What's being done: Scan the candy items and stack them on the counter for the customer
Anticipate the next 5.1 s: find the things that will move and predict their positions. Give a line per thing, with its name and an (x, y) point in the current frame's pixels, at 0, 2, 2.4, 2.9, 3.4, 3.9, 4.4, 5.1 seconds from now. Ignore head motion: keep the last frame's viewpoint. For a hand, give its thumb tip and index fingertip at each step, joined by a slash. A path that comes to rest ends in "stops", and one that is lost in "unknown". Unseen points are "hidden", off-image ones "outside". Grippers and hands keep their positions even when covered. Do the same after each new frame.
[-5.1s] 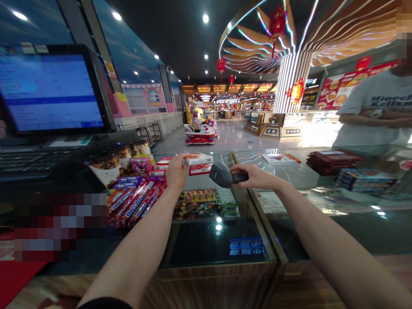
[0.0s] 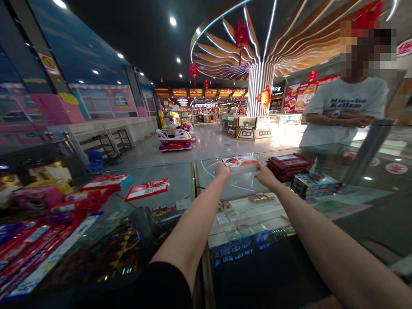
right hand: (257, 176)/(253, 164) (248, 184)/(243, 175) (235, 188)/(228, 178) (228, 187)/(223, 176) (235, 182)/(236, 169) (231, 183)/(231, 170) (201, 198)/(191, 188) (206, 183)/(206, 169)

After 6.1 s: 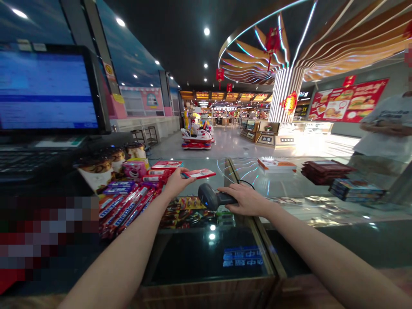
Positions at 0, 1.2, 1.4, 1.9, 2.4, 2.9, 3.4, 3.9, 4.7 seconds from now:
black handheld barcode scanner: (215, 198) (225, 183) (226, 183) (226, 183) (224, 189) (221, 198) (222, 193) stops
flat red candy box: (199, 173) (203, 162) (203, 162) (203, 161) (202, 162) (201, 161) (203, 161) (219, 160) (243, 150)
left hand: (195, 179)/(188, 172) (196, 176)/(193, 164) (196, 176)/(193, 164) (195, 176)/(193, 164) (195, 176)/(192, 164) (194, 175)/(191, 164) (196, 174)/(191, 164) (211, 174)/(205, 160) (234, 157)/(226, 146)
right hand: (228, 206)/(218, 190) (234, 196)/(227, 180) (234, 196)/(228, 181) (235, 196)/(228, 181) (234, 201)/(225, 181) (234, 208)/(224, 188) (234, 189)/(228, 178) (237, 173)/(235, 161) (262, 160)/(257, 156)

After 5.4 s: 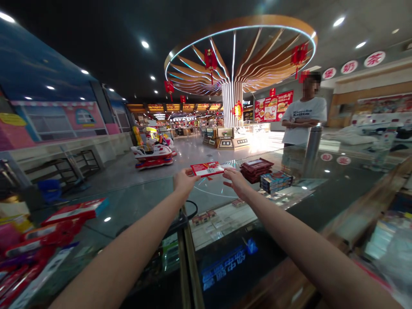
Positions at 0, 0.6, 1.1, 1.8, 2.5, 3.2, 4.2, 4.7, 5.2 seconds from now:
flat red candy box: (207, 169) (219, 169) (220, 170) (220, 169) (219, 170) (221, 175) stops
flat red candy box: (74, 211) (74, 211) (74, 211) (74, 211) (74, 211) (74, 211) (74, 211) (74, 211) (86, 216)
flat red candy box: (77, 217) (77, 217) (77, 217) (77, 217) (77, 217) (77, 217) (77, 217) (77, 217) (85, 223)
left hand: (201, 177)/(194, 169) (212, 177)/(207, 172) (212, 178)/(210, 173) (210, 174)/(211, 172) (210, 175)/(211, 173) (201, 180)/(204, 176) (121, 213)/(129, 205) (101, 222)/(108, 215) (105, 221)/(111, 211)
right hand: (223, 172)/(221, 170) (232, 174)/(228, 168) (230, 177)/(227, 168) (228, 178)/(228, 166) (227, 181)/(229, 169) (228, 186)/(226, 175) (187, 201)/(182, 194) (172, 208)/(164, 203) (170, 209)/(162, 205)

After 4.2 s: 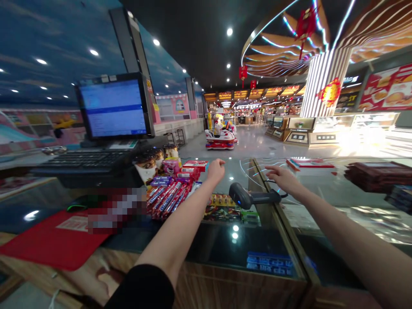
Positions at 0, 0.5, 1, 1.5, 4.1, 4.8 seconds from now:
flat red candy box: (195, 164) (195, 164) (197, 164) (197, 164) (224, 170) (229, 170)
flat red candy box: (195, 168) (195, 168) (196, 168) (196, 167) (225, 174) (231, 174)
left hand: (222, 167)/(225, 164) (209, 169)/(211, 167) (208, 170)/(210, 166) (208, 170)/(210, 170) (226, 170)/(216, 166) (229, 168)/(218, 168)
right hand: (270, 175)/(264, 168) (257, 176)/(250, 171) (257, 176)/(249, 171) (257, 175)/(250, 171) (259, 177)/(253, 173) (260, 178)/(254, 174)

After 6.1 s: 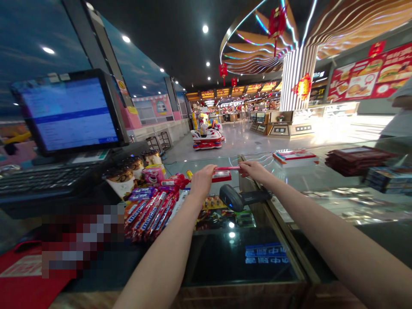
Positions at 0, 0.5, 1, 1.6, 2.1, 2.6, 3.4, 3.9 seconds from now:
black handheld barcode scanner: (239, 198) (239, 198) (239, 198) (237, 195) (240, 181) (240, 182) (238, 194) (240, 194)
flat red candy box: (226, 168) (229, 166) (218, 167) (214, 164) (214, 164) (214, 163) (214, 163) (222, 162)
left hand: (213, 172)/(218, 166) (217, 168)/(216, 165) (210, 172)/(202, 164) (207, 170)/(197, 161) (207, 171)/(198, 161) (207, 171)/(198, 161) (207, 170)/(197, 160) (213, 168)/(204, 160)
right hand: (240, 165)/(235, 167) (244, 165)/(242, 161) (243, 189)/(236, 181) (248, 205)/(239, 189) (248, 193)/(242, 180) (248, 193)/(242, 182) (248, 204)/(240, 191) (247, 175)/(242, 166)

